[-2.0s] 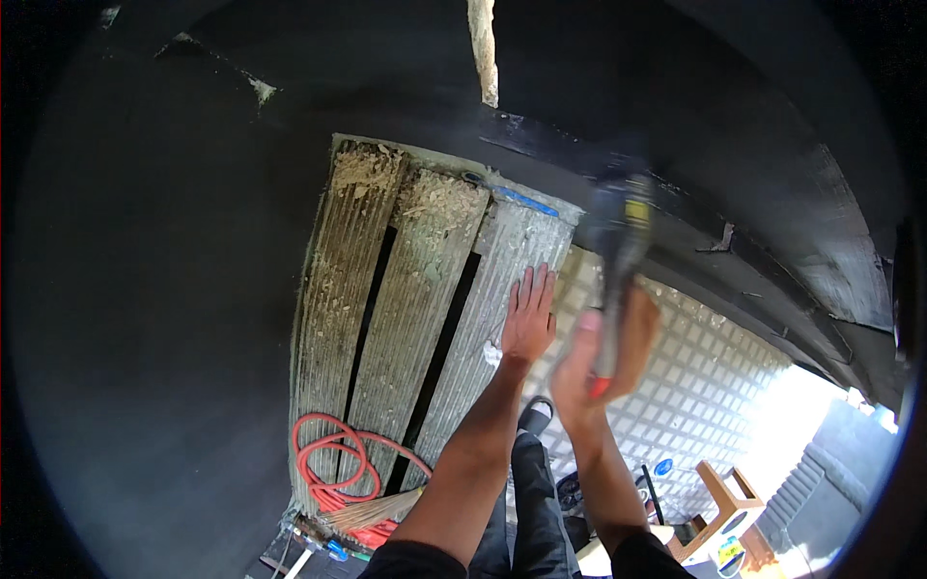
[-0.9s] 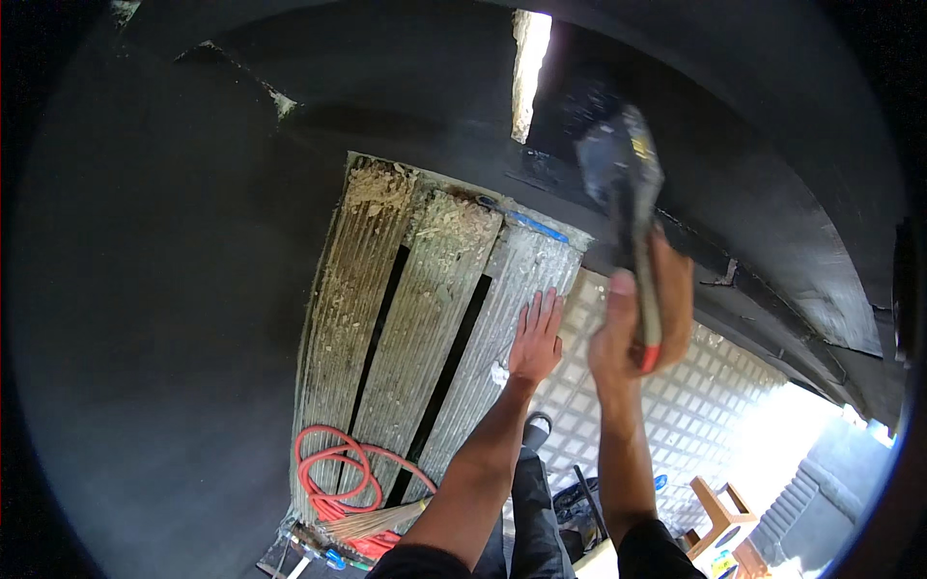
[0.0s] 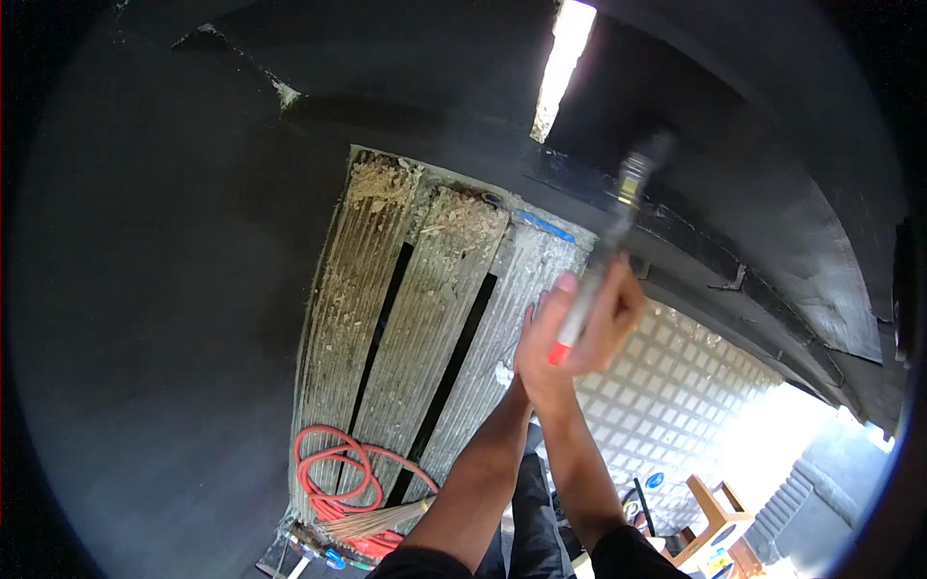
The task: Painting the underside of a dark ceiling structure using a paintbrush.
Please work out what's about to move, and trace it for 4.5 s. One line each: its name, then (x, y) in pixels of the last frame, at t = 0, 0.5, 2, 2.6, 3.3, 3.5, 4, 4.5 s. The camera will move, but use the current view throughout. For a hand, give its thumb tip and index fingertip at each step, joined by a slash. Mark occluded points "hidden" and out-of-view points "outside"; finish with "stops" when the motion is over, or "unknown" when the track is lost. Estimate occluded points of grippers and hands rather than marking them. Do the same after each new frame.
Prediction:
paintbrush with red-tipped handle: (616, 232) (664, 270) (752, 336) (569, 250) (695, 472) (688, 416) (492, 349) (389, 188)
left hand: (541, 333)/(545, 299) (548, 335)/(545, 294) (538, 333)/(540, 292) (542, 334)/(546, 293) (414, 387)/(418, 389) (427, 454)/(426, 453) (502, 361)/(473, 325) (407, 174)/(376, 162)
right hand: (558, 282)/(599, 254) (645, 313)/(668, 286) (730, 369)/(747, 355) (570, 307)/(615, 265) (698, 488)/(696, 471) (686, 448)/(699, 417) (491, 392)/(501, 346) (504, 284)/(499, 254)

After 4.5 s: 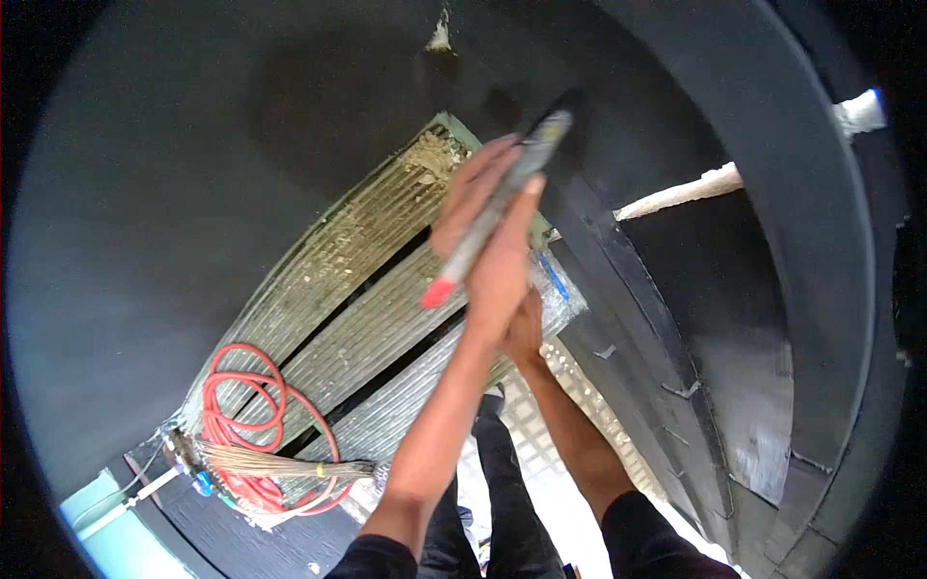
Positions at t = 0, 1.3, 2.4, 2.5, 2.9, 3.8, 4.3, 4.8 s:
paintbrush with red-tipped handle: (510, 188) (597, 267) (570, 259) (552, 245) (552, 225) (548, 241) (614, 301) (635, 280)
left hand: (531, 188)/(513, 162) (604, 262)/(600, 236) (582, 238)/(566, 240) (571, 216)/(555, 221) (585, 200)/(564, 216) (589, 221)/(566, 223) (593, 282)/(586, 261) (628, 271)/(624, 245)
right hand: (494, 309)/(505, 282) (482, 314)/(497, 288) (475, 316)/(485, 285) (487, 315)/(499, 283) (481, 315)/(492, 282) stops

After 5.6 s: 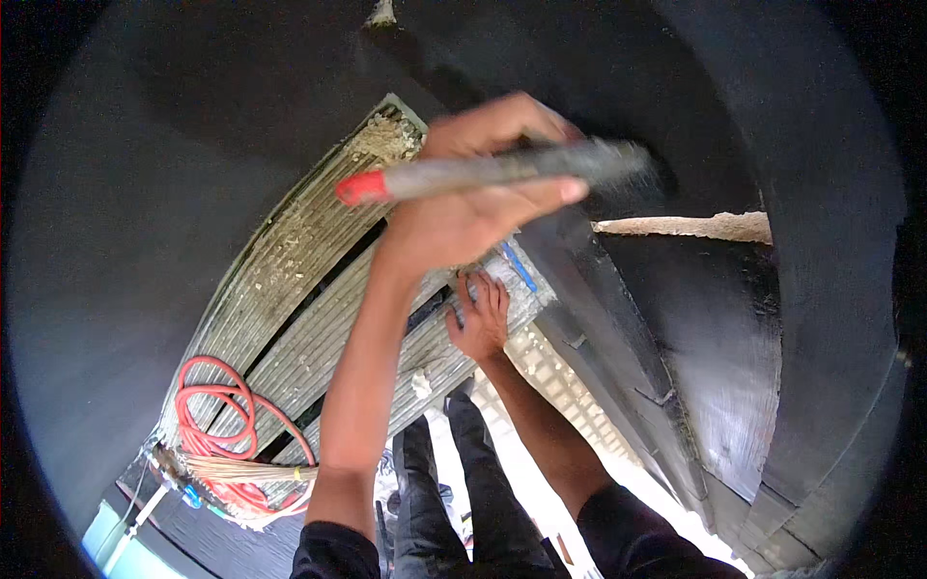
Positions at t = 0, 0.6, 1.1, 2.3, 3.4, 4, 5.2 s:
paintbrush with red-tipped handle: (519, 165) (600, 259) (607, 322) (417, 123) (457, 165) (520, 167) (514, 263)
left hand: (584, 207)/(566, 166) (612, 246)/(593, 227) (631, 302)/(622, 291) (490, 118)/(456, 92) (537, 158)/(501, 140) (527, 155)/(491, 143) (548, 233)/(523, 238)
right hand: (449, 310)/(462, 274) (453, 309)/(464, 274) (483, 331)/(495, 297) (452, 307)/(464, 272) (459, 310)/(473, 276) (447, 310)/(461, 275) (444, 309)/(453, 275)

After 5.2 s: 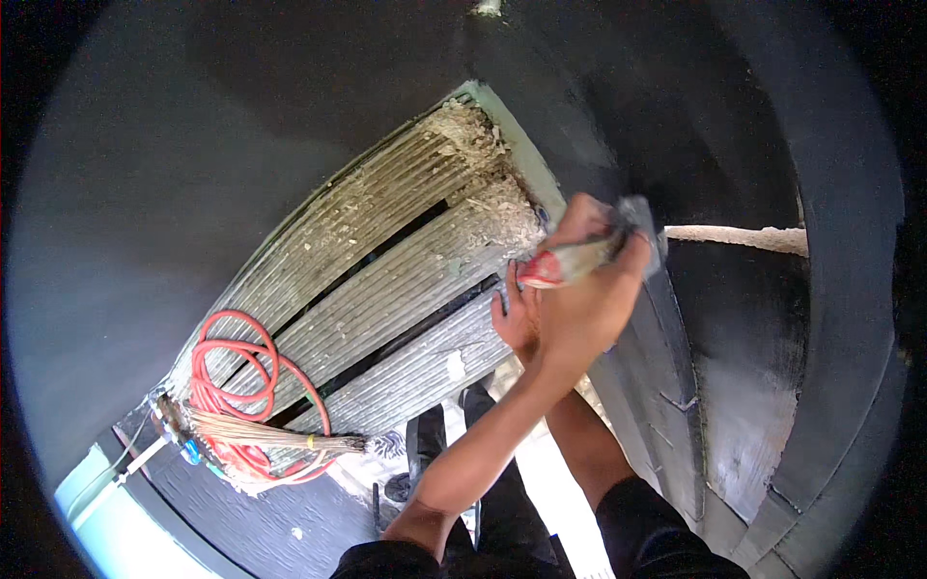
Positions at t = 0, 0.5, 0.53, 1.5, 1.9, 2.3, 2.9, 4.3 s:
paintbrush with red-tipped handle: (601, 249) (623, 256) (628, 264) (741, 322) (671, 219) (589, 81) (688, 322) (493, 87)
left hand: (634, 227)/(612, 228) (657, 230)/(638, 230) (663, 238)/(644, 238) (727, 310)/(747, 285) (720, 242)/(725, 212) (658, 108)/(640, 68) (696, 301)/(720, 274) (559, 73)/(520, 65)

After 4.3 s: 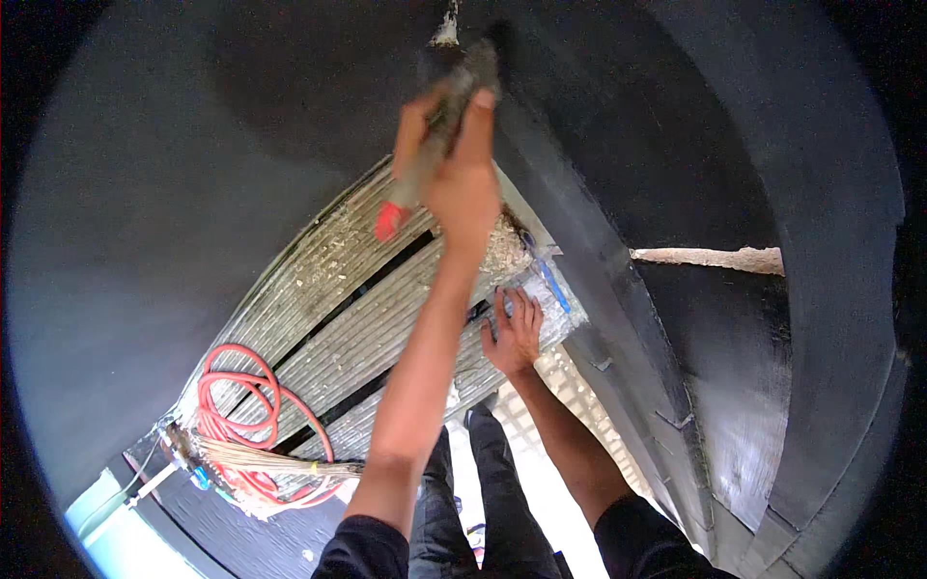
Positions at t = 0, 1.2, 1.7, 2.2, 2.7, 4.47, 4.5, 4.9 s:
paintbrush with red-tipped handle: (442, 127) (587, 189) (646, 197) (515, 136) (589, 191) (423, 90) (429, 97) (616, 342)
left hand: (506, 104)/(469, 100) (604, 154)/(596, 133) (604, 154)/(601, 136) (555, 114)/(541, 93) (583, 127)/(570, 104) (513, 74)/(472, 54) (511, 78)/(469, 62) (633, 326)/(635, 305)

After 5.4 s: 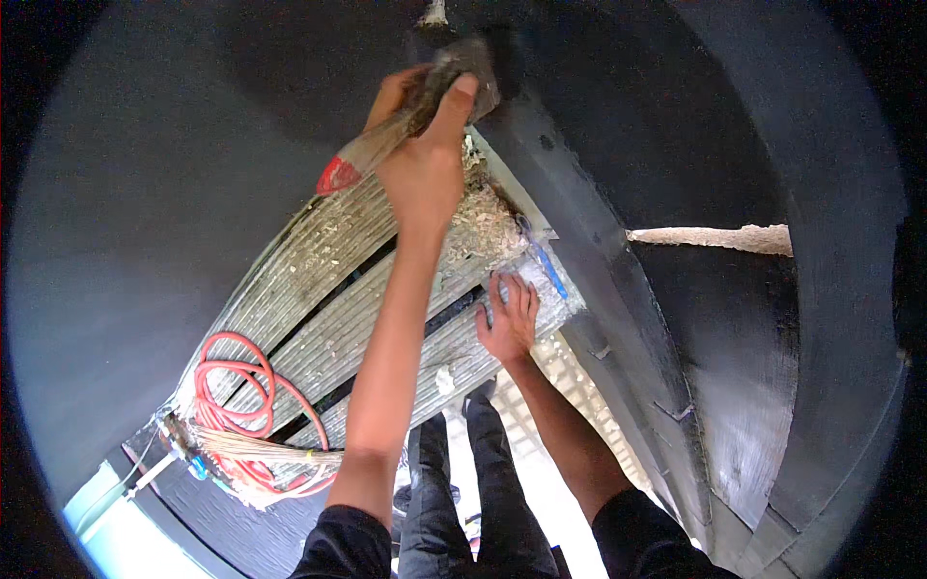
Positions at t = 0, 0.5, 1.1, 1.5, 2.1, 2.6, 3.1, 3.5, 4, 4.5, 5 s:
paintbrush with red-tipped handle: (420, 116) (548, 249) (577, 314) (547, 272) (573, 312) (572, 312) (560, 319) (522, 212) (564, 282) (438, 92) (561, 248)
left hand: (487, 92)/(455, 78) (596, 220)/(572, 209) (598, 284)/(578, 269) (571, 228)/(547, 216) (598, 287)/(569, 273) (577, 285)/(552, 271) (578, 287)/(559, 267) (561, 174)/(528, 159) (610, 257)/(584, 233) (474, 76)/(448, 69) (586, 215)/(562, 199)

